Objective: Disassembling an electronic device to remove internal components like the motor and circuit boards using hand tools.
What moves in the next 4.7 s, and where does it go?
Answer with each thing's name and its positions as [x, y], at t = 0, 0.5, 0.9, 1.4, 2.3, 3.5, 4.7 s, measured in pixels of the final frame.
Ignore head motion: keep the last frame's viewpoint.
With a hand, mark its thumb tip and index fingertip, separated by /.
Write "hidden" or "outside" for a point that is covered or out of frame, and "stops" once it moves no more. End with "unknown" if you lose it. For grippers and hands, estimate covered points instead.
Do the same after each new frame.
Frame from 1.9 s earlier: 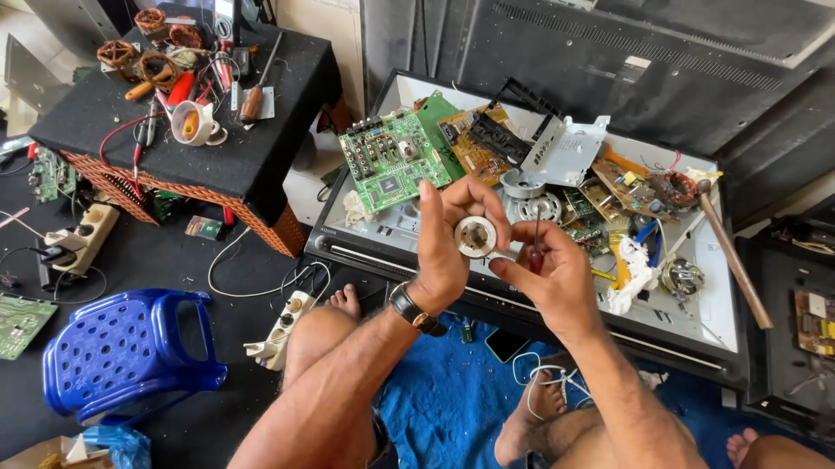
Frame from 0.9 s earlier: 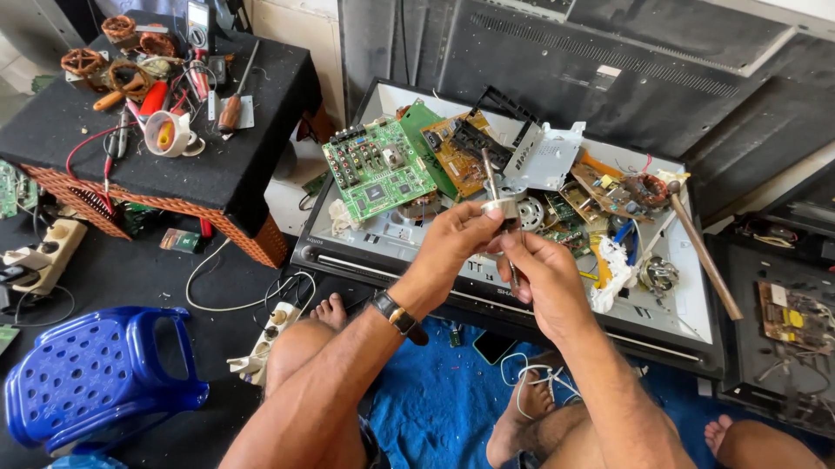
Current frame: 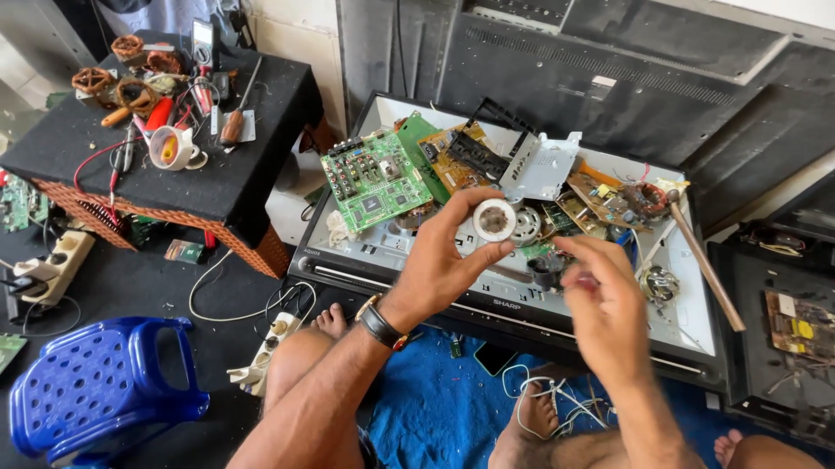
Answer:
metal motor rotor with shaft: [493, 220] [476, 221] [489, 231] [495, 242] [501, 252] [492, 236] [498, 241]
red-handled screwdriver: [586, 280] [574, 301] [577, 294] [575, 297] [565, 302] [561, 298] [586, 313]
left hand: [514, 250]/[499, 192] [480, 250]/[479, 188] [487, 260]/[493, 200] [498, 267]/[502, 210] [495, 261]/[510, 223] [503, 258]/[502, 209] [500, 241]/[510, 211]
right hand: [573, 287]/[556, 241] [552, 306]/[549, 262] [556, 302]/[558, 270] [551, 299]/[552, 276] [541, 294]/[542, 271] [542, 292]/[537, 275] [553, 299]/[530, 311]

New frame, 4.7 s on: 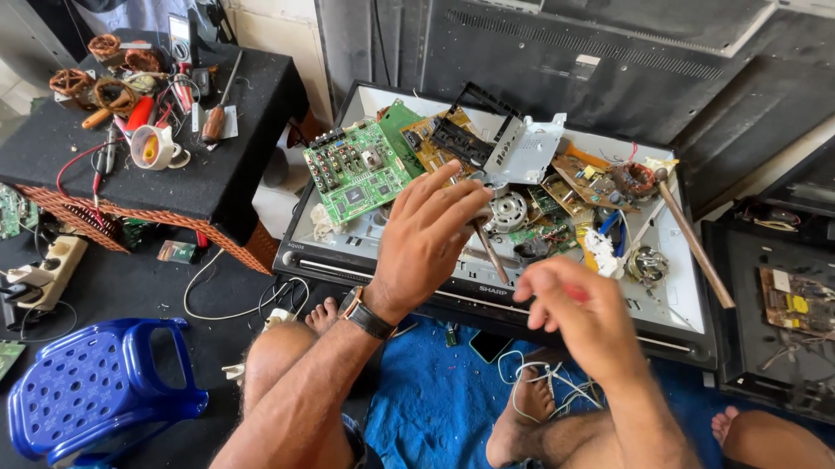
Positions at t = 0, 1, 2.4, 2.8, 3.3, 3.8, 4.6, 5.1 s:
metal motor rotor with shaft: [480, 224] [480, 251] [485, 264] [485, 267] [496, 295] [501, 295] [502, 286] [517, 273]
red-handled screwdriver: [573, 292] [507, 284] [538, 296] [538, 299] [536, 303] [539, 303] [544, 297] [560, 292]
left hand: [482, 224]/[490, 192] [471, 233]/[504, 216] [468, 259]/[479, 240] [464, 263]/[472, 244] [477, 306]/[479, 283] [485, 310]/[484, 280] [483, 290]/[485, 271] [486, 284]/[481, 228]
right hand: [539, 280]/[518, 293] [475, 282]/[471, 273] [498, 288]/[501, 307] [503, 299]/[509, 318] [501, 306]/[504, 311] [504, 303]/[503, 308] [509, 300]/[506, 307] [525, 286]/[522, 281]

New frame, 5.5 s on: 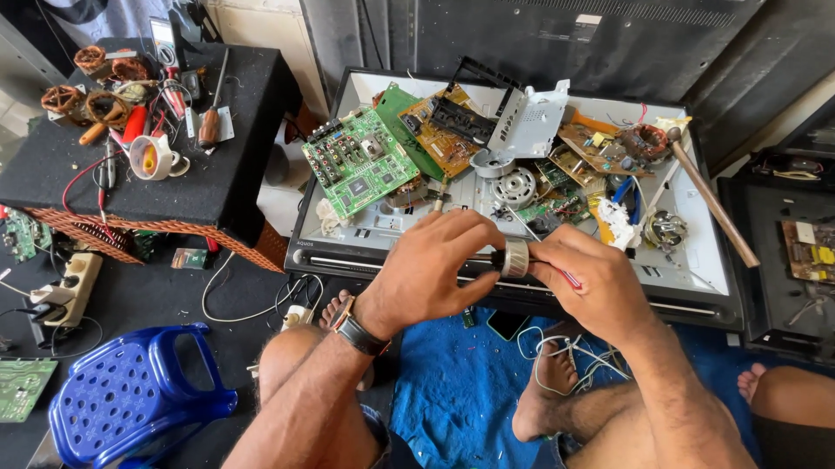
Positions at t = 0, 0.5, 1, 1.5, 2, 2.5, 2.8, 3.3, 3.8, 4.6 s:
metal motor rotor with shaft: [514, 259] [510, 259] [505, 260] [507, 255] [496, 222] [471, 196] [465, 188] [472, 187] [479, 192] [509, 213]
red-handled screwdriver: [564, 275] [556, 271] [551, 269] [556, 264] [578, 240] [528, 256] [500, 263] [559, 227] [535, 216] [551, 228]
left hand: [496, 275]/[500, 248] [484, 275]/[488, 255] [474, 267]/[487, 254] [479, 275]/[482, 241] [468, 235]/[483, 220] [450, 212]/[456, 199] [445, 206]/[450, 192] [451, 200]/[456, 185] [443, 189]/[464, 189] [488, 211]/[489, 205]
right hand: [532, 265]/[523, 255] [523, 266]/[514, 258] [521, 266]/[510, 256] [522, 263]/[514, 253] [545, 225]/[540, 194] [501, 251]/[492, 234] [483, 246]/[474, 232] [536, 216]/[513, 214] [559, 207]/[535, 213] [564, 195]/[542, 193]

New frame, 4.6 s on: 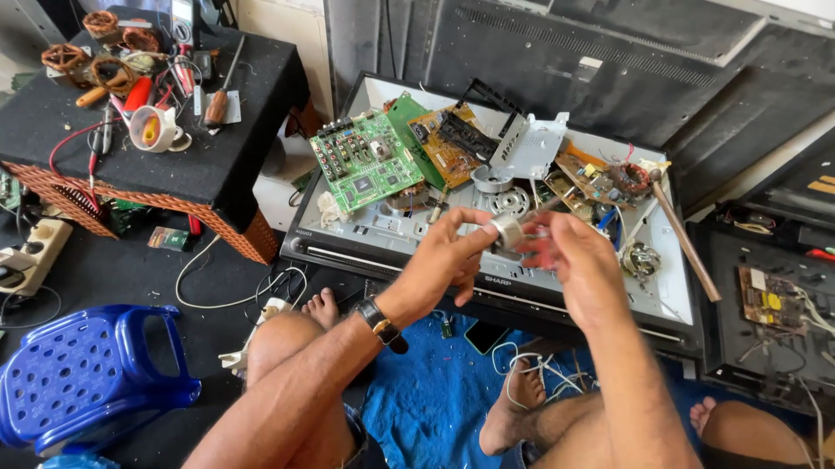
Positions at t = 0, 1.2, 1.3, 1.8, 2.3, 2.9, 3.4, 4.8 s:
metal motor rotor with shaft: [506, 232] [530, 245] [530, 244] [527, 247] [610, 229] [621, 240] [612, 241] [477, 193]
red-handled screwdriver: [543, 250] [558, 246] [557, 246] [550, 249] [619, 243] [634, 256] [625, 258] [475, 252]
left hand: [490, 226]/[488, 222] [508, 264]/[512, 286] [506, 271]/[504, 287] [523, 266]/[517, 276] [504, 281]/[513, 300] [481, 270]/[486, 264] [489, 237]/[478, 219] [517, 208]/[494, 190]
right hand: [558, 220]/[536, 217] [566, 212]/[545, 224] [565, 212]/[543, 224] [563, 211]/[540, 227] [659, 207]/[636, 211] [675, 215]/[649, 221] [658, 216]/[635, 223] [480, 235]/[477, 247]

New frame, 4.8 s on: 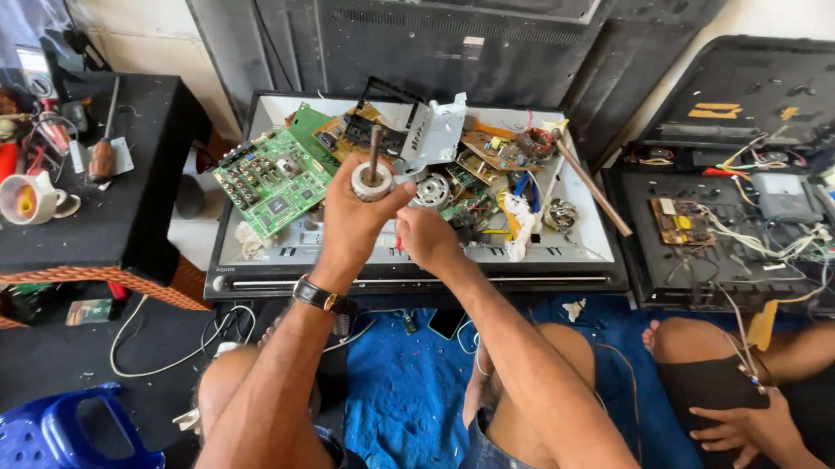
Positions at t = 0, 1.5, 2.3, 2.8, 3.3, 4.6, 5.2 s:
metal motor rotor with shaft: [372, 180] [349, 152] [382, 162] [387, 165] [389, 163] [411, 177] [408, 164]
wooden-handled hammer: [591, 182] [555, 260] [448, 224] [455, 232] [560, 258] [456, 232] [617, 384]
left hand: [413, 187]/[389, 174] [386, 162]/[366, 142] [396, 170]/[391, 161] [401, 177]/[394, 163] [404, 171]/[397, 163] [420, 188]/[414, 177] [421, 173]/[417, 162]
right hand: [399, 221]/[401, 233] [467, 294]/[445, 283] [441, 293]/[437, 309] [447, 298]/[441, 322] [502, 330]/[486, 363] [447, 297]/[438, 317] [566, 383]/[547, 386]

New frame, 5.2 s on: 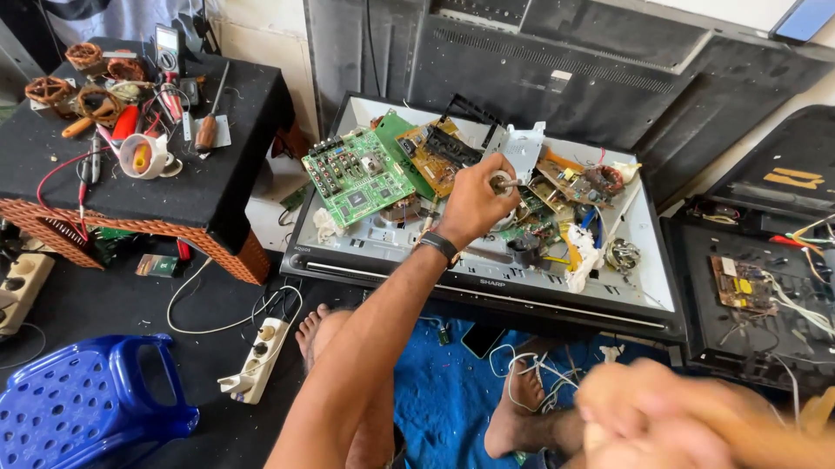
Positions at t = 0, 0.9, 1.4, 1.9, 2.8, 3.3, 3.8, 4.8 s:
wooden-handled hammer: [744, 423] [751, 418] [553, 261] [759, 454] [585, 290] [541, 249] [628, 288] [531, 254]
right hand: [678, 415]/[659, 413] [641, 389]/[633, 420] [527, 318]/[516, 327] [735, 449]/[696, 408] [674, 409]/[646, 400] [520, 307]/[510, 319] [566, 343]/[578, 358] [520, 311]/[511, 330]

